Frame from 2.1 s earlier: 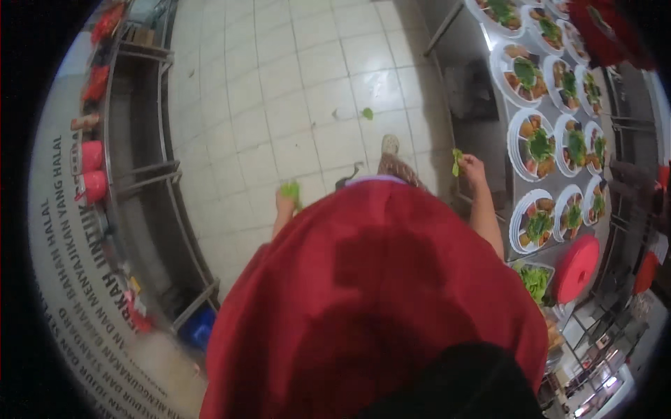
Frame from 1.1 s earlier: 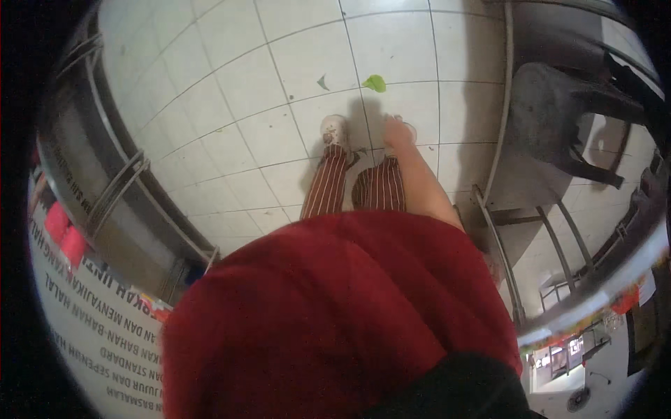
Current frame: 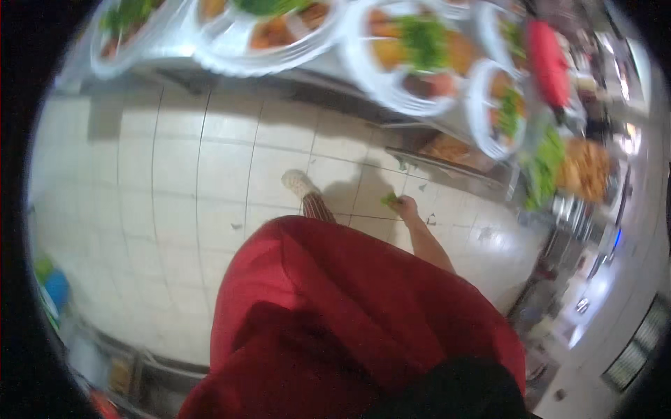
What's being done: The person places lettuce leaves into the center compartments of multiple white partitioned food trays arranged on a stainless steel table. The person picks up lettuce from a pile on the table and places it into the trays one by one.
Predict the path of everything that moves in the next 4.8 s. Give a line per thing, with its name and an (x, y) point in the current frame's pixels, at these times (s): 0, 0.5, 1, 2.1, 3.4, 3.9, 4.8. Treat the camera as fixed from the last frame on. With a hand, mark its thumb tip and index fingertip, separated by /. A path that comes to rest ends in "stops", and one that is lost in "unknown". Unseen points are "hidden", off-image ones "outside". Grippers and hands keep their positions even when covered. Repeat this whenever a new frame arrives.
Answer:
green lettuce leaf: hidden (266, 272) (357, 223) (360, 219) (301, 293) (266, 319) (88, 310)
small lettuce leaf piece: (390, 199) (522, 229) (549, 199) (549, 199) (549, 199) (549, 199) hidden
green lettuce leaf: hidden hidden hidden hidden hidden (430, 195) (110, 309)
left hand: (254, 260)/(255, 253) (288, 233)/(285, 217) (362, 229)/(347, 207) (364, 227)/(357, 211) (308, 285)/(284, 291) (271, 314)/(263, 310) (101, 320)/(100, 278)
right hand: (389, 200)/(391, 200) (522, 230)/(519, 226) (548, 185)/(550, 179) (540, 163)/(544, 154) (489, 230)/(487, 226) (445, 192)/(443, 184) (82, 289)/(74, 301)

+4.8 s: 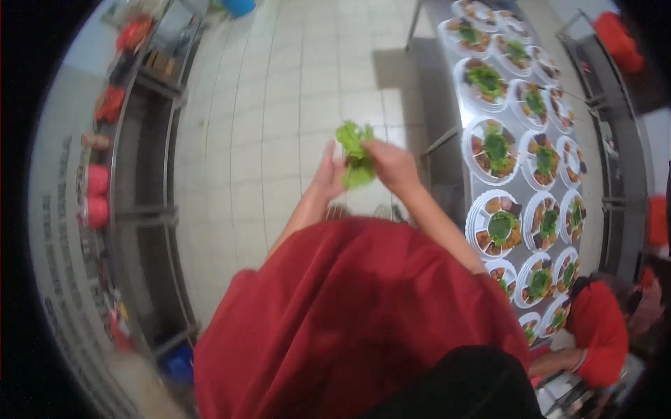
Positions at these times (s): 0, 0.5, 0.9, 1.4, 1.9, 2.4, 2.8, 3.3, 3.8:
green lettuce leaf: (351, 141) (361, 66) (409, 48) (452, 11) (481, 15) (481, 15) (483, 13) (483, 23) (484, 24)
green lettuce leaf: (359, 168) (368, 63) (420, 40) (461, 8) (483, 10) (483, 8) (485, 6) (485, 16) (487, 26)
left hand: (337, 147)/(365, 154) (366, 68)/(365, 71) (407, 42)/(402, 50) (449, 2)/(445, 6) (474, 9)/(476, 8) (475, 12)/(469, 12) (483, 6)/(479, 5) (477, 17)/(475, 15) (475, 15)/(477, 13)
right hand: (382, 157)/(372, 143) (374, 72)/(379, 63) (423, 49)/(430, 48) (467, 19)/(471, 19) (488, 22)/(495, 22) (487, 21)/(494, 23) (490, 19)/(496, 22) (482, 25)/(490, 29) (473, 18)/(473, 21)

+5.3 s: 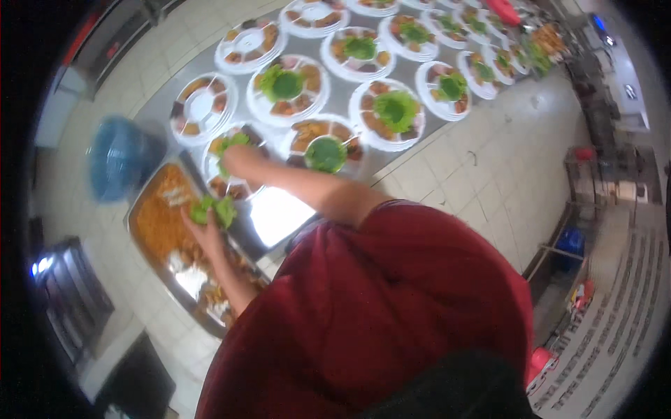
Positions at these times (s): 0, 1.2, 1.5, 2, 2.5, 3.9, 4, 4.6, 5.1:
green lettuce leaf: (213, 211) (264, 206) (238, 174) (240, 163) (238, 163) (236, 150) (236, 149) (240, 155) (244, 153)
green lettuce leaf: (231, 145) (217, 171) (217, 171) hidden hidden hidden hidden hidden hidden
left hand: (207, 210)/(183, 207) (266, 196)/(249, 189) (231, 170)/(221, 166) (231, 159)/(222, 154) (221, 164)/(215, 157) (234, 155)/(234, 160) (235, 154)/(235, 159) (236, 164)/(235, 164) (251, 153)/(246, 151)
right hand: (229, 167)/(230, 168) (259, 188)/(250, 173) (244, 166)/(238, 146) (245, 154)/(250, 152) (250, 152)/(254, 147) (317, 170)/(314, 168) (325, 171)/(321, 168) (362, 175)/(357, 167) (367, 171)/(362, 164)

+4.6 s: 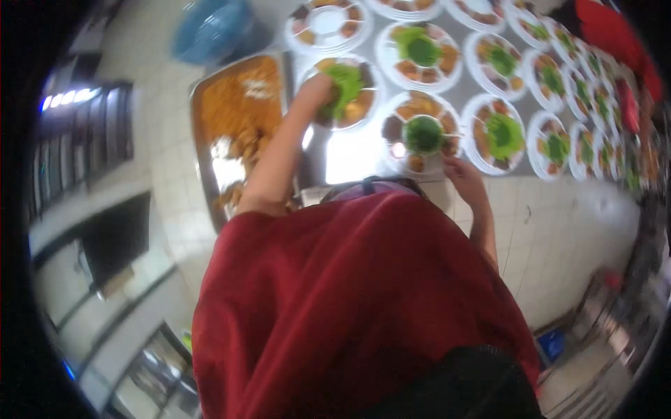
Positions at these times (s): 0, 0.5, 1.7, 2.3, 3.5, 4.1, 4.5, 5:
left hand: (333, 93)/(330, 92) (352, 90)/(347, 86) (336, 95)/(340, 92) (348, 97)/(346, 98) (532, 263)/(531, 251) (584, 239)/(580, 228) (603, 248)/(597, 239) (611, 214)/(603, 203)
right hand: (445, 170)/(445, 161) (451, 169)/(449, 160) (448, 169)/(446, 160) (452, 191)/(453, 183) (527, 279)/(523, 274) (535, 276)/(531, 275) (547, 275)/(545, 277) (615, 213)/(614, 210)

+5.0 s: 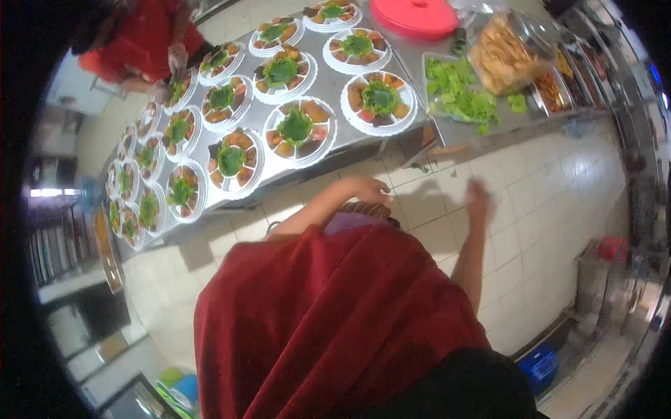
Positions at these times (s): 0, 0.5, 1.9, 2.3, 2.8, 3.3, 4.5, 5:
green lettuce leaf: hidden hidden hidden hidden hidden (455, 80) (437, 217) (386, 325)
left hand: (392, 203)/(387, 191) (448, 158)/(443, 152) (451, 75)/(440, 72) (451, 78)/(444, 74) (434, 74)/(425, 64) (453, 73)/(435, 54) (429, 226)/(417, 197) (385, 310)/(377, 302)
right hand: (469, 186)/(469, 182) (469, 95)/(468, 91) (462, 70)/(458, 67) (460, 74)/(458, 66) (474, 63)/(473, 56) (461, 78)/(454, 72) (435, 205)/(431, 202) (397, 321)/(393, 319)

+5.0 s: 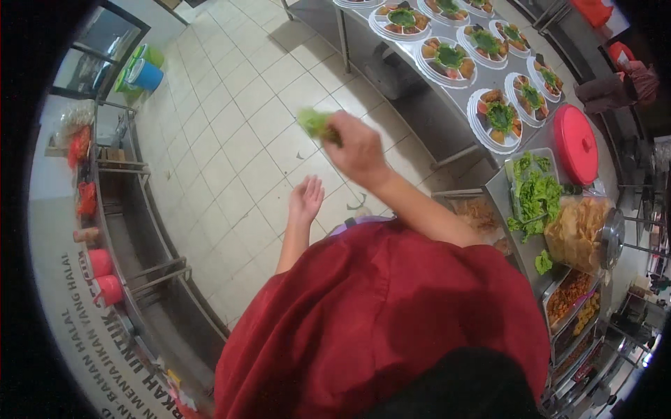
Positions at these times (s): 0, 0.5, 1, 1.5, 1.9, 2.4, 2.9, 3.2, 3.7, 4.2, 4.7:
green lettuce leaf: (318, 125) (301, 158) (397, 185) (418, 160) (425, 157) (433, 154) (429, 164) (432, 164) (435, 164) (436, 166) (481, 176)
large lettuce leaf: hidden hidden hidden hidden (536, 193) (555, 193) (541, 192) (552, 194) hidden hidden hidden
green lettuce leaf: hidden hidden hidden hidden hidden hidden hidden hidden (550, 184) (544, 185) (513, 162)
left hand: (304, 182)/(309, 175) (294, 203)/(307, 193) (395, 174)/(399, 175) (420, 158)/(418, 157) (428, 152)/(427, 152) (440, 141)/(435, 147) (439, 152)/(434, 154) (442, 153)/(437, 155) (445, 153)/(441, 155) (447, 156)/(443, 158) (504, 169)/(494, 168)
right hand: (323, 138)/(327, 130) (309, 160)/(307, 152) (402, 180)/(402, 174) (521, 179)/(520, 177) (549, 189)/(553, 188) (577, 183)/(575, 178) (559, 183)/(566, 177) (525, 183)/(527, 177) (563, 185)/(568, 182) (542, 192)/(543, 188) (524, 173)/(519, 166)

